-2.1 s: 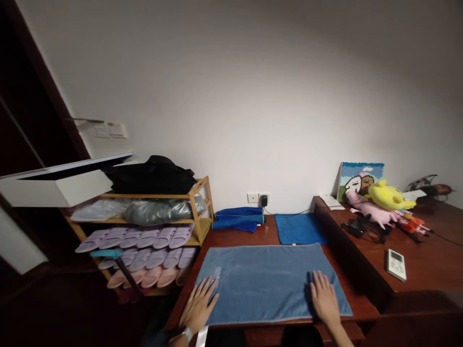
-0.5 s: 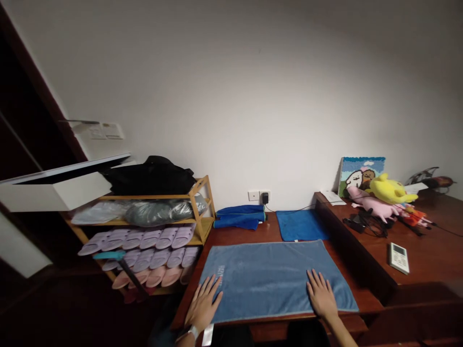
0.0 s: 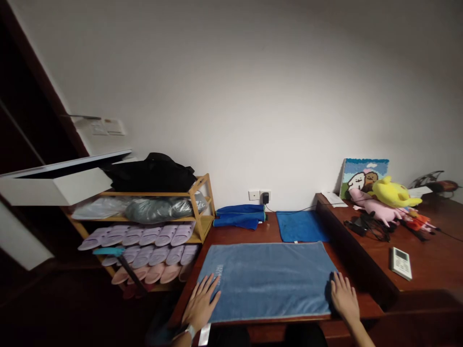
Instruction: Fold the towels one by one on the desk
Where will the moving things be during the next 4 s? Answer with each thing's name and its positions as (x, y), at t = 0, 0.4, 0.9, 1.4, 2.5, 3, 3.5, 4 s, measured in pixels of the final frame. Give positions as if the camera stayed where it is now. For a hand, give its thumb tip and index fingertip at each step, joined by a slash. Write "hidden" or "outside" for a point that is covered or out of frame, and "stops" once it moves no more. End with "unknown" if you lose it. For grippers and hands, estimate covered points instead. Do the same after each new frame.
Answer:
left hand: (219, 292)/(220, 276) (218, 292)/(219, 276) (218, 293)/(220, 277) (217, 295)/(218, 277) (217, 285)/(218, 272) (226, 263)/(225, 252) (225, 260)/(225, 250) (222, 251)/(222, 243)
right hand: (330, 283)/(332, 272) (324, 287)/(327, 273) (295, 277)/(296, 266) (225, 290)/(227, 275) (305, 268)/(305, 259) (259, 259)/(260, 249) (314, 256)/(315, 248) (315, 251)/(315, 245)

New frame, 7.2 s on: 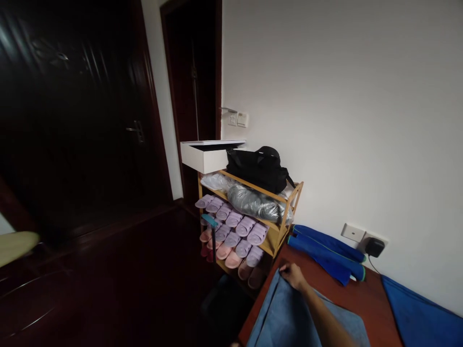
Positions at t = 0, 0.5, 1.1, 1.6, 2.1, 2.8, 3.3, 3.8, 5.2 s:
gray-blue towel: (300, 319) (302, 314) outside hidden hidden hidden outside outside outside
right hand: (283, 274)/(278, 273) (279, 273)/(279, 273) (373, 295)/(358, 283) unknown

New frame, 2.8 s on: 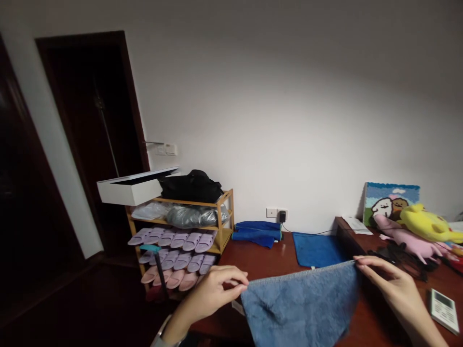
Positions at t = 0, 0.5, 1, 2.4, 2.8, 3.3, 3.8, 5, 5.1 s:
gray-blue towel: (301, 307) (274, 289) (267, 299) (259, 280) (271, 255) (288, 271) (288, 279) (274, 291) (273, 293)
left hand: (244, 286)/(247, 286) (234, 279)/(233, 280) (222, 305)/(223, 302) (216, 285)/(217, 289) (230, 232)/(231, 231) (248, 221)/(247, 219) (247, 231)/(246, 231) (262, 287)/(264, 274) (259, 288)/(259, 276)
right hand: (359, 266)/(357, 262) (275, 229)/(274, 231) (296, 329)/(298, 321) (262, 241)/(265, 243) (306, 229)/(306, 230) (342, 237)/(341, 235) (340, 245)/(341, 244) unknown

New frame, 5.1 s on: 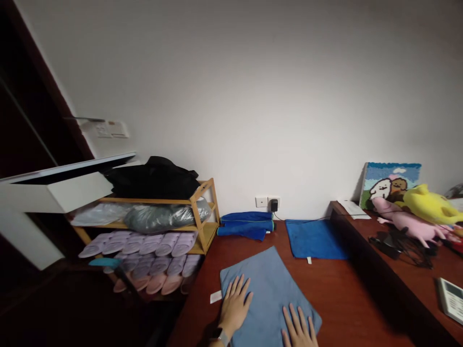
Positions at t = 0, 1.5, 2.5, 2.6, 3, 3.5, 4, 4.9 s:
left hand: (250, 294)/(250, 279) (275, 307)/(278, 287) (242, 268)/(241, 258) (244, 266)/(243, 257) (292, 274)/(292, 264) (245, 269)/(242, 257) (295, 308)/(297, 289) (247, 323)/(247, 301)
right hand: (283, 325)/(281, 304) (293, 272)/(295, 260) (293, 272)/(296, 261) (292, 273)/(295, 261) (292, 276)/(295, 264) (292, 273)/(296, 262) (298, 307)/(300, 290) (301, 331)/(303, 309)

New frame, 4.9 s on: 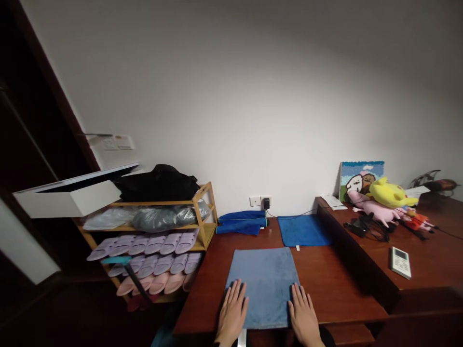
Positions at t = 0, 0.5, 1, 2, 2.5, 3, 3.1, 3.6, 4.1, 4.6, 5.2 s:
left hand: (245, 298)/(245, 282) (233, 305)/(233, 288) (225, 311)/(228, 292) (231, 315)/(228, 296) (230, 316)/(228, 298) (292, 287)/(291, 272) (283, 288)/(282, 274) (237, 288)/(232, 275) (235, 285)/(231, 274) (275, 273)/(274, 261) (236, 274)/(233, 263)
right hand: (289, 301)/(291, 285) (289, 302)/(291, 287) (291, 308)/(292, 291) (293, 314)/(294, 296) (287, 283)/(290, 271) (289, 290)/(288, 275) (288, 288)/(289, 274) (287, 284)/(290, 272) (284, 271)/(288, 261) (285, 271)/(287, 261) (284, 262)/(287, 253)

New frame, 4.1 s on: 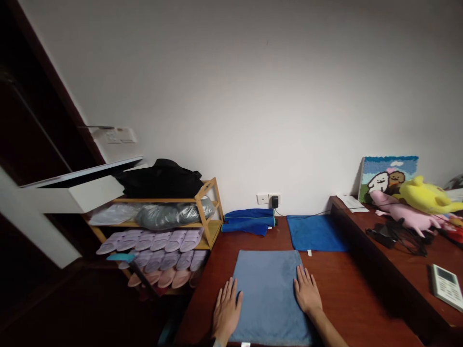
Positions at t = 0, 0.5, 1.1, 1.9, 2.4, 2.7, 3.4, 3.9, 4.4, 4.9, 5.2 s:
left hand: (240, 293)/(236, 279) (285, 282)/(284, 268) (241, 279)/(238, 267) (288, 265)/(289, 254) (245, 263)/(242, 253) (245, 263)/(242, 253) (289, 276)/(289, 263) (243, 289)/(241, 274) (248, 297)/(250, 282) (228, 331)/(234, 309) (224, 337)/(231, 319)
right hand: (295, 280)/(298, 267) (295, 281)/(298, 268) (295, 269)/(297, 259) (291, 264)/(293, 253) (291, 262)/(294, 252) (292, 263)/(295, 254) (295, 279)/(296, 266) (296, 279)/(298, 266) (298, 303)/(300, 287) stops

